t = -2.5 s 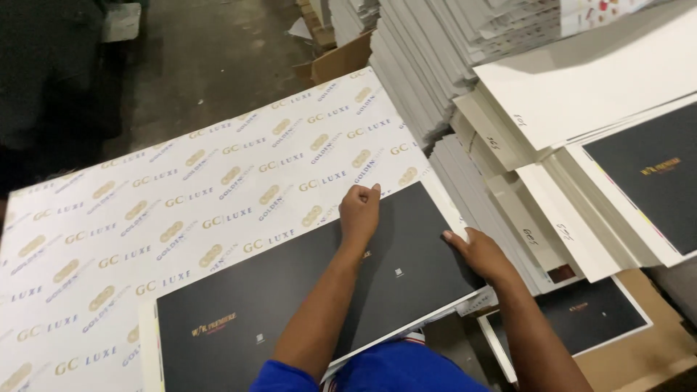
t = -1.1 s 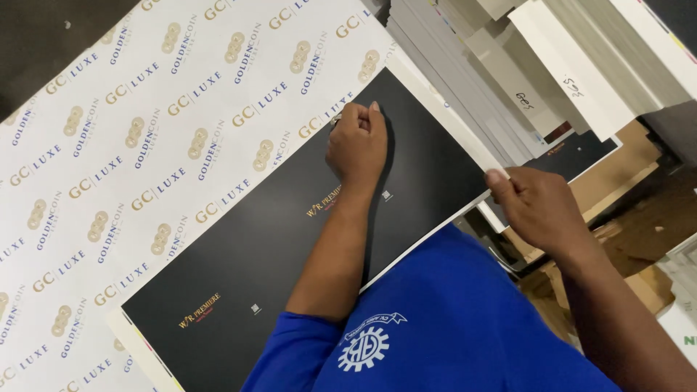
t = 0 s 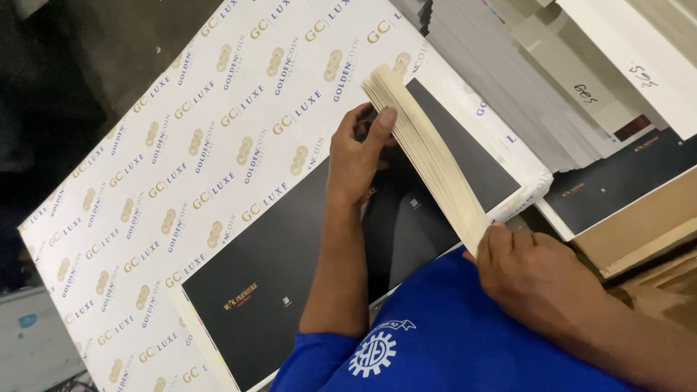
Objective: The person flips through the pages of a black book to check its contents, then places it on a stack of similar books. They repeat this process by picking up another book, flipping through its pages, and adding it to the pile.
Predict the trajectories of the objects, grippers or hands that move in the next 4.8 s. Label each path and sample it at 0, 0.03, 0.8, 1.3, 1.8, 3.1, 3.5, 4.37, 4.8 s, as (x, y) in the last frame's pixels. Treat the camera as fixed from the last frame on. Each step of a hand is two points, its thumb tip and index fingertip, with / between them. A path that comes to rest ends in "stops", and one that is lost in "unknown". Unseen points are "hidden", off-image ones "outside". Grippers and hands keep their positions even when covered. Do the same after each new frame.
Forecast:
stack of black printed sheets: (387, 207) (386, 208) (380, 208) (383, 206) (380, 207) (371, 210) (367, 211) stops
left hand: (390, 113)/(374, 107) (390, 114)/(375, 108) (388, 116)/(378, 111) (366, 126)/(378, 112) (382, 110)/(371, 126) (374, 112)/(362, 126) (372, 113)/(361, 126) (365, 111)/(354, 128) (367, 111)/(356, 129)
right hand: (481, 255)/(499, 244) (484, 256)/(500, 245) (477, 260)/(502, 248) (488, 257)/(493, 249) (480, 262)/(493, 239) (476, 260)/(488, 243) (465, 264)/(489, 240) (470, 263)/(483, 232) (464, 266)/(483, 234)

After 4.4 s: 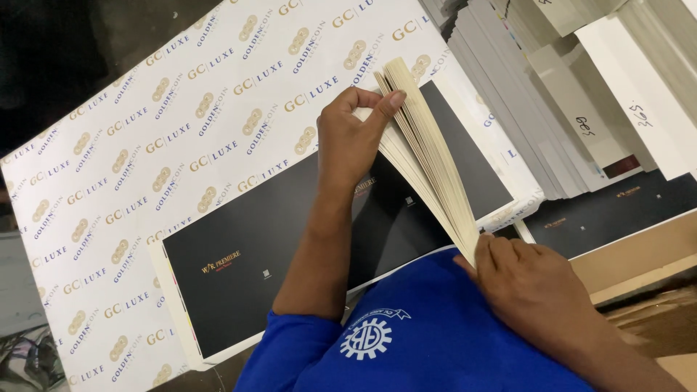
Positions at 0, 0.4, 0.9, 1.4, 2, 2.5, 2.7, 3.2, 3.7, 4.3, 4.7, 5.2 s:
left hand: (402, 96)/(385, 113) (403, 97)/(386, 114) (402, 91)/(383, 109) (400, 96)/(380, 105) (391, 99)/(376, 98) (399, 95)/(378, 114) (398, 97)/(377, 112) (393, 101)/(348, 68) (400, 96)/(379, 110) stops
right hand: (470, 268)/(488, 240) (463, 270)/(488, 243) (468, 271)/(480, 241) (472, 265)/(485, 245) (468, 266)/(486, 240) (471, 268)/(476, 250) (479, 268)/(479, 251) (466, 264)/(487, 236) (480, 270)/(480, 258) (476, 271)/(481, 243) (469, 274)/(474, 248) (477, 267)/(480, 244)

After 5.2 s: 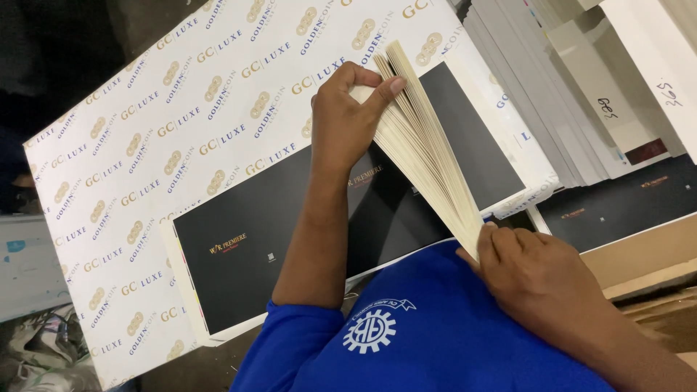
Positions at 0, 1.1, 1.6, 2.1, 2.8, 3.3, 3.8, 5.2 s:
left hand: (403, 82)/(379, 90) (398, 79)/(379, 92) (392, 87)/(352, 37) (397, 81)/(375, 97) (392, 83)/(373, 95) (386, 87)/(367, 96) stops
right hand: (486, 257)/(489, 233) (482, 261)/(487, 246) (474, 255)/(492, 227) (475, 258)/(477, 237) (484, 256)/(484, 241) (464, 258)/(482, 227) stops

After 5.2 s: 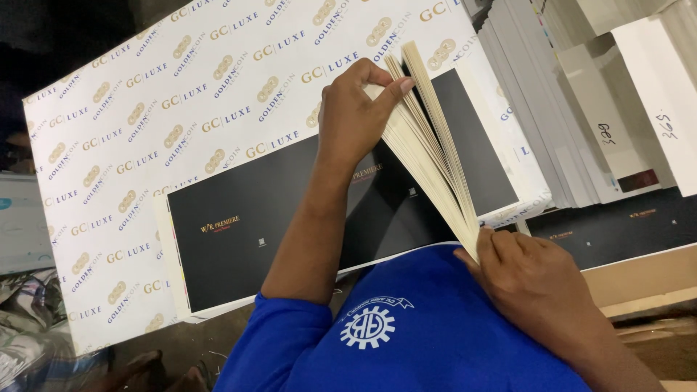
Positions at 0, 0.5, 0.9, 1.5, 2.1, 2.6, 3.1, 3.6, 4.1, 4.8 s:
left hand: (409, 84)/(388, 91) (409, 84)/(387, 92) (388, 90)/(388, 53) (407, 86)/(379, 95) (400, 91)/(379, 91) (403, 91)/(379, 94) (381, 96)/(387, 89) (400, 90)/(376, 94) (397, 90)/(376, 94) (395, 93)/(376, 94)
right hand: (466, 260)/(490, 231) (466, 260)/(490, 230) (465, 252)/(488, 226) (462, 267)/(469, 244) (466, 259)/(480, 243) (460, 259)/(477, 234) (457, 257)/(479, 229) (468, 259)/(473, 253) (459, 257)/(470, 232) (465, 258)/(474, 230)

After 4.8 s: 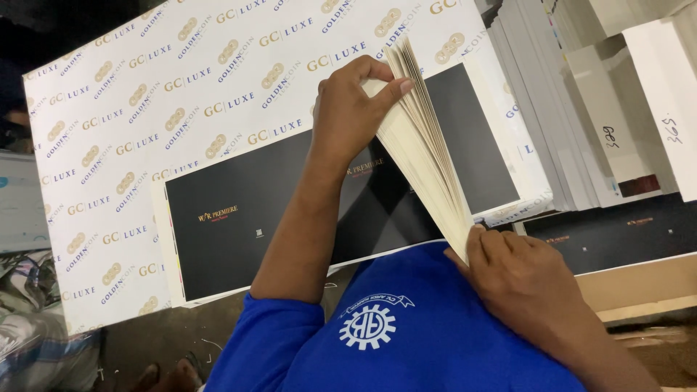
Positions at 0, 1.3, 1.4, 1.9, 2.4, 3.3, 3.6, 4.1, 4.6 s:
stack of black printed sheets: (376, 175) (382, 181) (384, 182) (393, 180) (369, 182) (366, 181) stops
left hand: (408, 87)/(389, 87) (393, 105)/(390, 106) (399, 98)/(387, 109) (407, 111)/(400, 110) (414, 72)/(368, 57) (417, 80)/(368, 61) (414, 82)/(366, 61) (414, 82)/(362, 53) (405, 86)/(356, 40)
right hand: (468, 258)/(478, 230) (534, 190)/(525, 224) (519, 188)/(522, 210) (497, 230)/(500, 227) (467, 256)/(475, 249) (465, 250)/(474, 247) (468, 247)/(476, 246) (469, 246)/(477, 242) (473, 243)/(479, 237)

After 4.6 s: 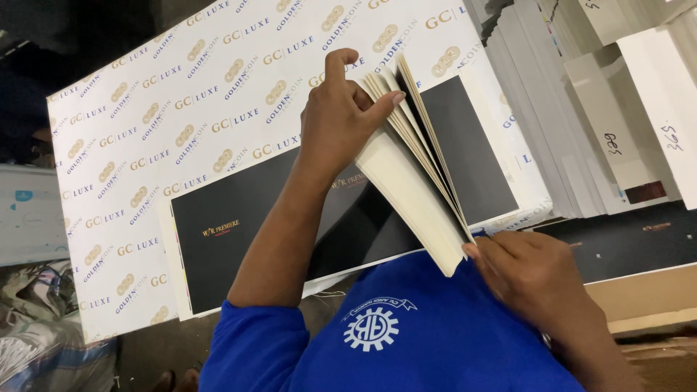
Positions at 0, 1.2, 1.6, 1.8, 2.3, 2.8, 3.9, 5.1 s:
stack of black printed sheets: (362, 191) (361, 192) (360, 193) (361, 192) (362, 192) (363, 193) (375, 195) (364, 193)
left hand: (399, 96)/(351, 54) (393, 80)/(366, 116) (406, 93)/(368, 113) (405, 96)/(369, 111) (408, 95)/(370, 109) (405, 85)/(372, 112) (398, 95)/(381, 75) (410, 91)/(351, 63)
right hand: (474, 250)/(480, 243) (459, 263)/(469, 261) (457, 263)/(469, 264) (459, 261)/(473, 265) (459, 260)/(471, 261) (460, 258)/(472, 259) (539, 204)/(529, 202) (464, 266)/(485, 266)

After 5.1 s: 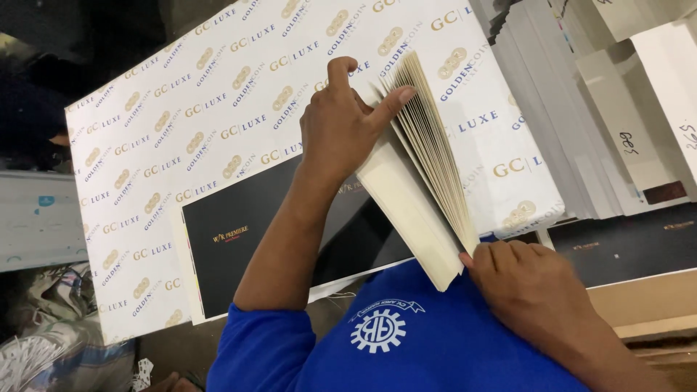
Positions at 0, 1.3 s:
left hand: (410, 93)/(353, 66) (392, 94)/(372, 111)

